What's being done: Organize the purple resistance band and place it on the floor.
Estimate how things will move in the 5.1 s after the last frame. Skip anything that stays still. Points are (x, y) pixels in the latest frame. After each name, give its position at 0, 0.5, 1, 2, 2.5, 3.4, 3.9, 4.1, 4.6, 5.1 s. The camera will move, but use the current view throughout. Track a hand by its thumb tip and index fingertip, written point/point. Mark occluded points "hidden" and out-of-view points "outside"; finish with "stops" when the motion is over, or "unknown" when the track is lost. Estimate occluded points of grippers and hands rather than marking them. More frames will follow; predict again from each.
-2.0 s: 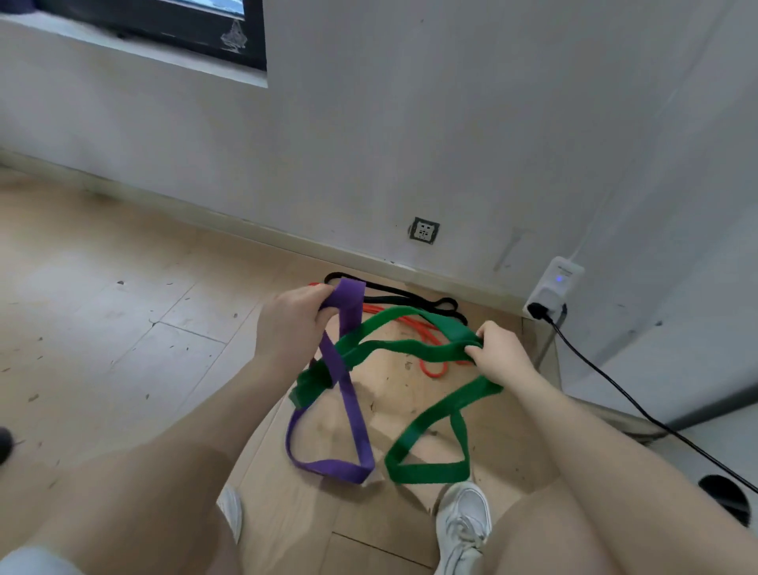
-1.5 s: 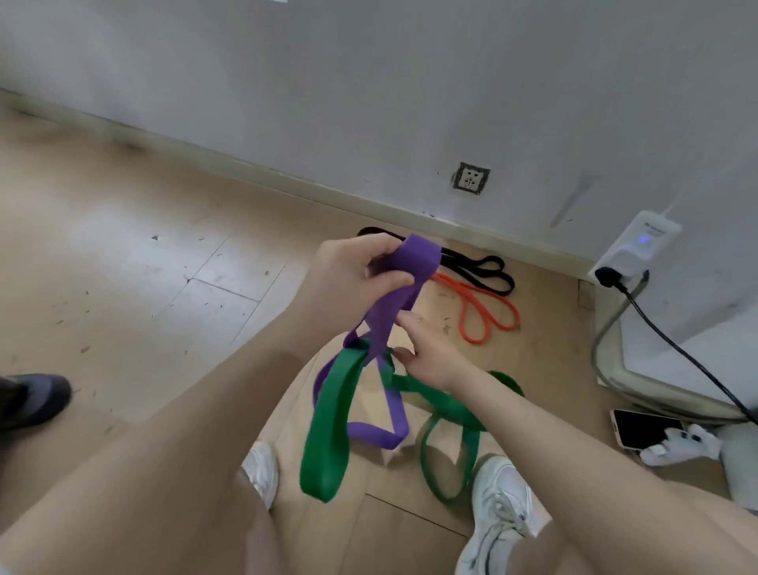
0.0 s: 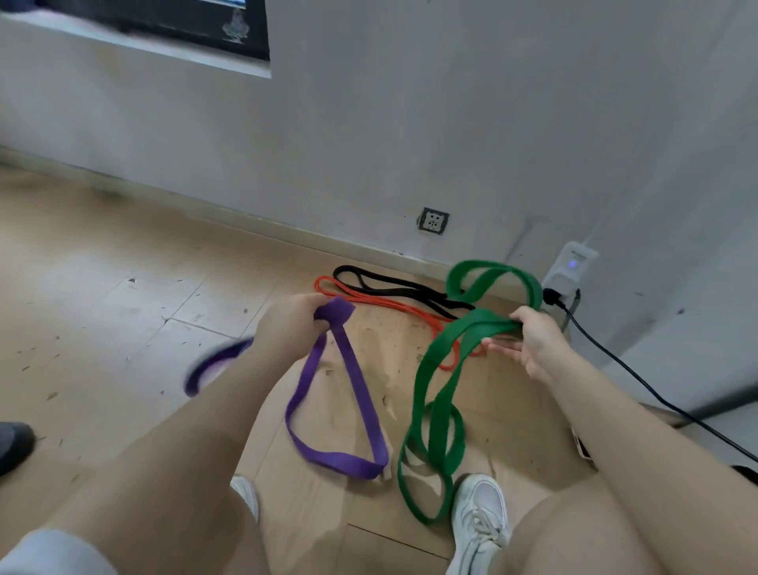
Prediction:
purple resistance band: (351, 368) (349, 377) (347, 357) (354, 365) (347, 363) (365, 344) (366, 353) (341, 371) (377, 337) (402, 325)
green resistance band: (450, 373) (404, 457) stops
left hand: (323, 317)/(327, 306) (365, 301)/(372, 290) (363, 324)/(373, 316) (373, 292)/(376, 297) (358, 289)/(355, 268) (340, 301)/(332, 277) (354, 307)/(356, 281) (356, 309)/(363, 296) (355, 283)/(382, 231) (260, 243)/(268, 203)
right hand: (513, 320)/(506, 319) (417, 317)/(413, 278) (373, 335)/(345, 293) (380, 272)/(399, 265) (392, 342)/(358, 355) (413, 364)/(404, 351) (427, 351)/(433, 343) (407, 391)/(409, 367) (366, 356)/(359, 306) (417, 268)/(422, 236)

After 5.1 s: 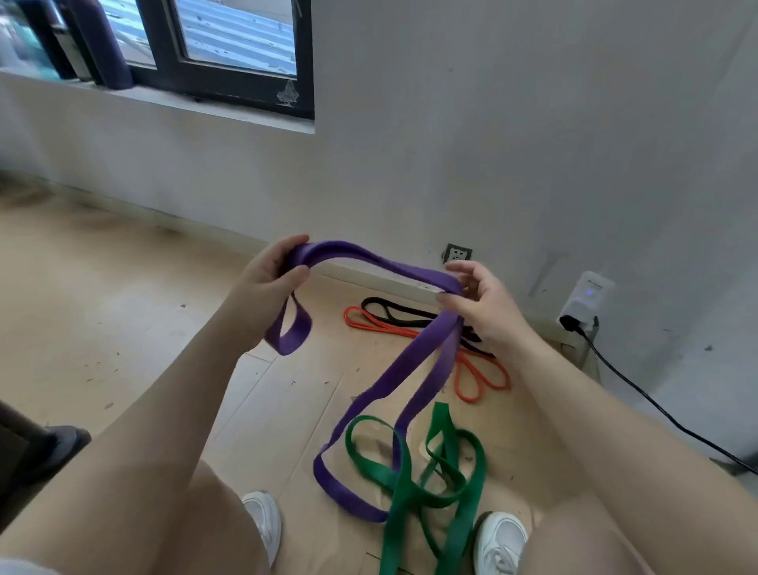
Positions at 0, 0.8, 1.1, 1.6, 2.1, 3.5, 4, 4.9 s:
purple resistance band: (420, 344) (413, 350) (421, 359) (433, 365) (435, 367) (395, 366) (380, 393) (381, 387)
green resistance band: (424, 488) (424, 488) (424, 488) (424, 488) (424, 488) (424, 488) (432, 499) (446, 428)
left hand: (303, 270)/(311, 238) (433, 220)/(436, 181) (456, 222)/(457, 206) (388, 212)/(393, 185) (426, 244)/(439, 224) (391, 322)/(383, 312) (353, 364)/(351, 353) (372, 346)/(373, 331)
right hand: (435, 294)/(439, 267) (420, 209)/(415, 187) (447, 246)/(449, 220) (476, 236)/(474, 213) (457, 206)/(460, 190) (418, 312)/(420, 302) (399, 451)/(401, 447) (452, 308)/(456, 303)

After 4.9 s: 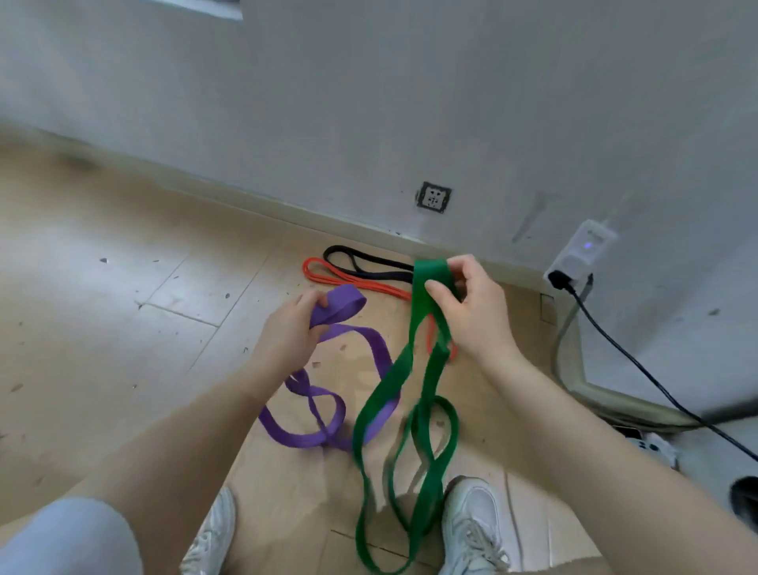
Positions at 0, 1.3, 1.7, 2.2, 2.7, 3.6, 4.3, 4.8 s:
purple resistance band: (338, 373) (414, 316) (410, 318) (393, 345) (393, 344) (389, 339) (379, 339) (376, 341)
green resistance band: (417, 409) (420, 450) stops
orange resistance band: (379, 288) (379, 288) (379, 288) (379, 288) (379, 288) (379, 288) (379, 288) (414, 275)
left hand: (326, 322)/(326, 303) (441, 201)/(391, 183) (295, 240)/(274, 254) (317, 321)/(308, 334) (323, 313)/(298, 313) (321, 314)/(322, 290) (406, 352)/(410, 336) (407, 348)/(417, 336)
right hand: (427, 279)/(432, 273) (410, 381)/(436, 317) (479, 355)/(468, 310) (455, 354)/(419, 323) (420, 345)/(415, 331) (445, 360)/(436, 339) (455, 381)/(463, 360) (475, 329)/(472, 329)

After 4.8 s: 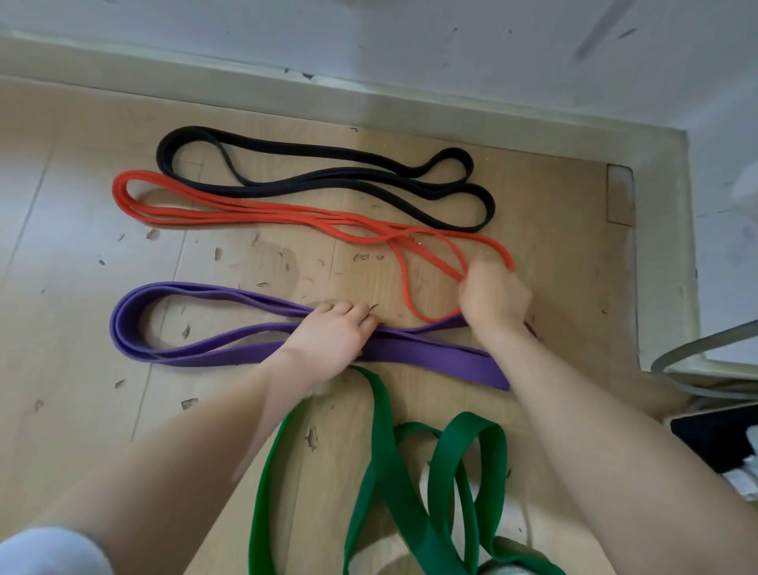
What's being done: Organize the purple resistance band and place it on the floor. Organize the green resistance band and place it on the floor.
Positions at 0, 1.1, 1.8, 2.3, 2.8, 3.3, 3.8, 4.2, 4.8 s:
purple resistance band: (302, 332) (325, 333) (311, 339) (319, 338) (315, 394) stops
green resistance band: (403, 486) (403, 486) (403, 486) (403, 486) (424, 541) hidden hidden hidden hidden
orange resistance band: (332, 221) (313, 229) stops
left hand: (362, 336)/(378, 305) (347, 334)/(368, 307) (355, 334)/(372, 318) (358, 350)/(356, 314) (359, 448)/(386, 410) unknown
right hand: (487, 278)/(482, 272) (459, 371)/(450, 324) (513, 335)/(498, 326) (482, 367)/(477, 344) (511, 523)/(485, 476) unknown

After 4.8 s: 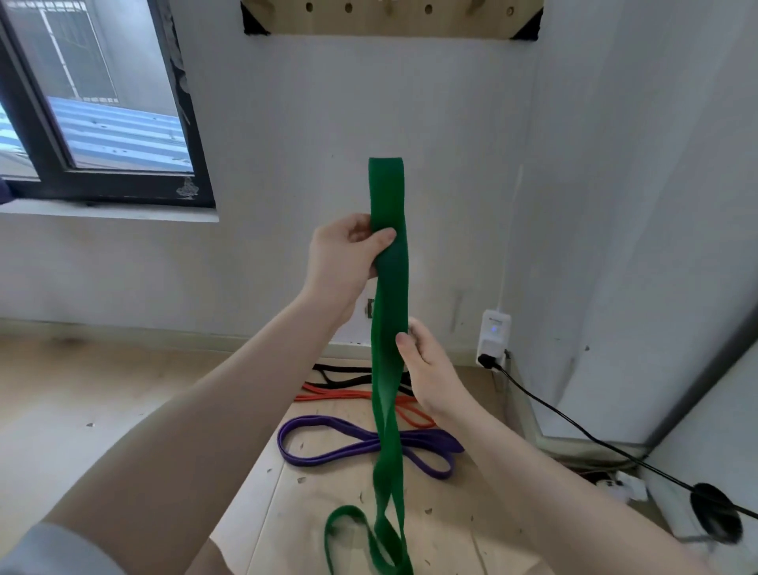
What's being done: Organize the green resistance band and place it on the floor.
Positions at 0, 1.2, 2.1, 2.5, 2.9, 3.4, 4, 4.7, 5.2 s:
green resistance band: (386, 368) (377, 428) (382, 378) (388, 413) (386, 417) (381, 443) (371, 432) (369, 446) (363, 444)
left hand: (389, 234)/(390, 222) (385, 314)/(377, 305) (375, 305)/(394, 294) (377, 300)/(388, 291) (376, 331)/(390, 338) (373, 388)/(372, 369) (366, 348)/(368, 350) (377, 393)/(379, 386) (355, 376)/(352, 371)
right hand: (397, 329)/(382, 324) (393, 302)/(382, 317) (399, 253)/(390, 261) (396, 311)/(386, 318) (386, 350)/(380, 326) (376, 349)/(365, 346) (383, 427)/(371, 411) (379, 356)/(376, 360) (376, 400)/(393, 391)

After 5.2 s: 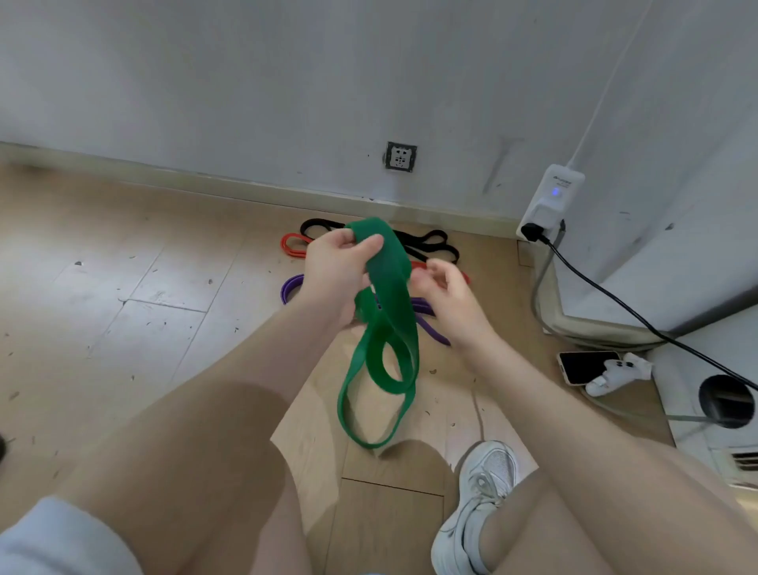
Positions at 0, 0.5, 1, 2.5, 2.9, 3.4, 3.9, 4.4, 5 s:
green resistance band: (386, 322) (357, 323) (345, 321) (378, 339) (392, 332) (410, 335) (410, 333) (407, 320) (413, 322)
left hand: (379, 237)/(374, 230) (340, 230)/(331, 236) (292, 240)/(284, 237) (393, 270)/(391, 238) (379, 242)/(397, 205) (324, 312)/(325, 287) (432, 167)/(443, 124) (456, 122)/(469, 96) (395, 244)/(403, 210)
right hand: (405, 270)/(423, 260) (368, 350)/(385, 323) (402, 341)/(409, 318) (376, 308)/(377, 250) (418, 294)/(418, 269) (432, 232)/(445, 187) (406, 107)/(443, 15) (424, 274)/(425, 210) (398, 229)/(413, 189)

